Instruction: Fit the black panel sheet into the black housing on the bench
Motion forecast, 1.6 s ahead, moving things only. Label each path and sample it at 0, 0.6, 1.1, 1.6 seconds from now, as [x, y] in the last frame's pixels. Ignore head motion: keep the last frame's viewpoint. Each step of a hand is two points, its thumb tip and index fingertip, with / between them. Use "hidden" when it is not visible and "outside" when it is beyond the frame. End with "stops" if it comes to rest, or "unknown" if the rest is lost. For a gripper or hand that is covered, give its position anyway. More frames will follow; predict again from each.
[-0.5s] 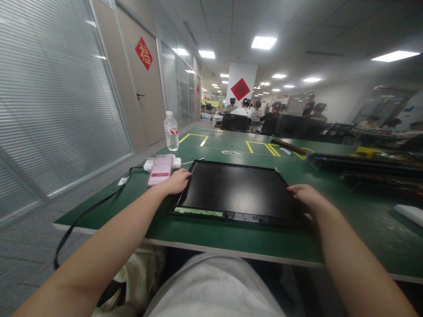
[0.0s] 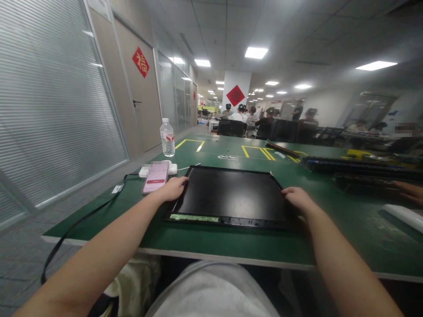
left hand: [183, 186]/[190, 180] [187, 180]/[189, 168] [191, 186]/[194, 175] [190, 186]/[193, 178]

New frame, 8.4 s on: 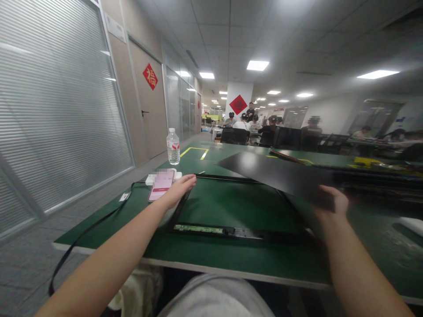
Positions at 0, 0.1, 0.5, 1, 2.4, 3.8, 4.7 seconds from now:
black panel sheet: hidden hidden [251, 183] [235, 185] [234, 192] stops
left hand: [197, 178]/[198, 177] [195, 176]/[197, 177] [196, 178]/[199, 177] [189, 176]/[191, 173] [194, 184]/[194, 183] [197, 189]/[199, 182] [197, 189]/[196, 184]

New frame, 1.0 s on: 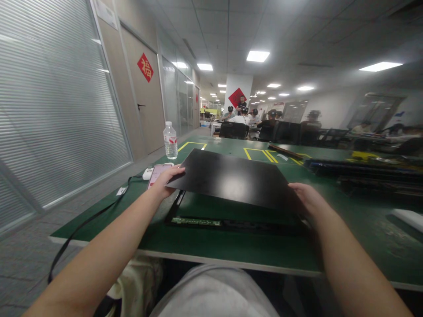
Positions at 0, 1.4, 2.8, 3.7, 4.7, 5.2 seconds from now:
black panel sheet: [233, 179] [232, 186] stops
left hand: [186, 170]/[188, 167] [191, 178]/[191, 177] [194, 183]/[196, 176] [194, 183]/[194, 178] stops

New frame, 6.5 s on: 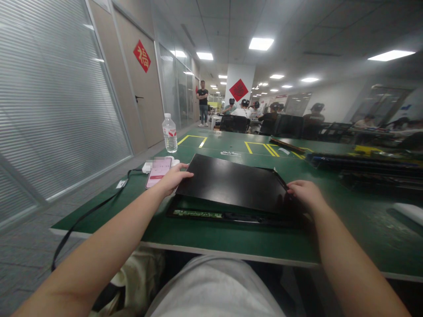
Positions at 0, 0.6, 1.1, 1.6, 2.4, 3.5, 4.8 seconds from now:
left hand: [196, 176]/[192, 168] [196, 173]/[192, 165] [197, 176]/[194, 169] [195, 179]/[194, 171] [194, 181]/[192, 176] [193, 186]/[192, 182] [198, 198]/[202, 183]
right hand: [291, 188]/[286, 187] [290, 188]/[287, 187] [291, 188]/[286, 187] [292, 188]/[287, 187] [291, 189]/[286, 187] [291, 188]/[286, 186] [283, 189]/[278, 185]

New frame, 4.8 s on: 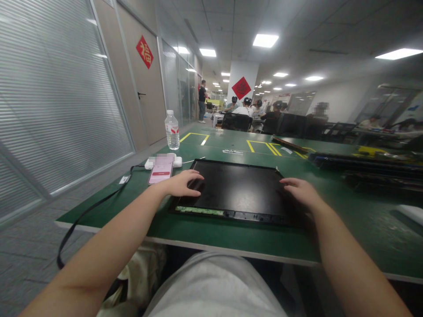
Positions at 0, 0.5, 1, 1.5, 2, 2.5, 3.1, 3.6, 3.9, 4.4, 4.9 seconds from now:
left hand: [199, 195]/[204, 180] [194, 206]/[206, 184] [191, 207]/[207, 182] [191, 204]/[207, 184] [195, 184]/[197, 176] [189, 178]/[193, 176] [189, 179]/[193, 176] [189, 179]/[195, 174] [186, 180]/[195, 172] [190, 176]/[195, 162] [191, 171]/[192, 163]
right hand: [285, 188]/[280, 184] [282, 192]/[275, 189] [282, 191]/[275, 189] [282, 191]/[276, 189] [287, 188]/[282, 185] [294, 198]/[283, 190] [293, 197]/[283, 190] stops

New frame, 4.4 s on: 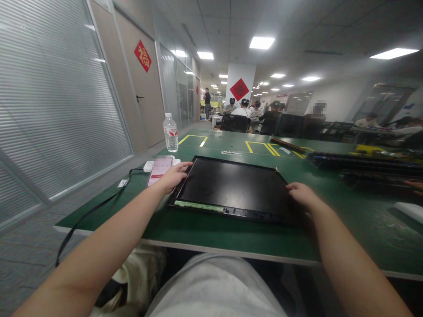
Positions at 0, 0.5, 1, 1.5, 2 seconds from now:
left hand: [189, 178]/[194, 164] [190, 173]/[191, 165] [197, 170]/[194, 164] [195, 175]/[196, 169] [199, 174]/[195, 172]

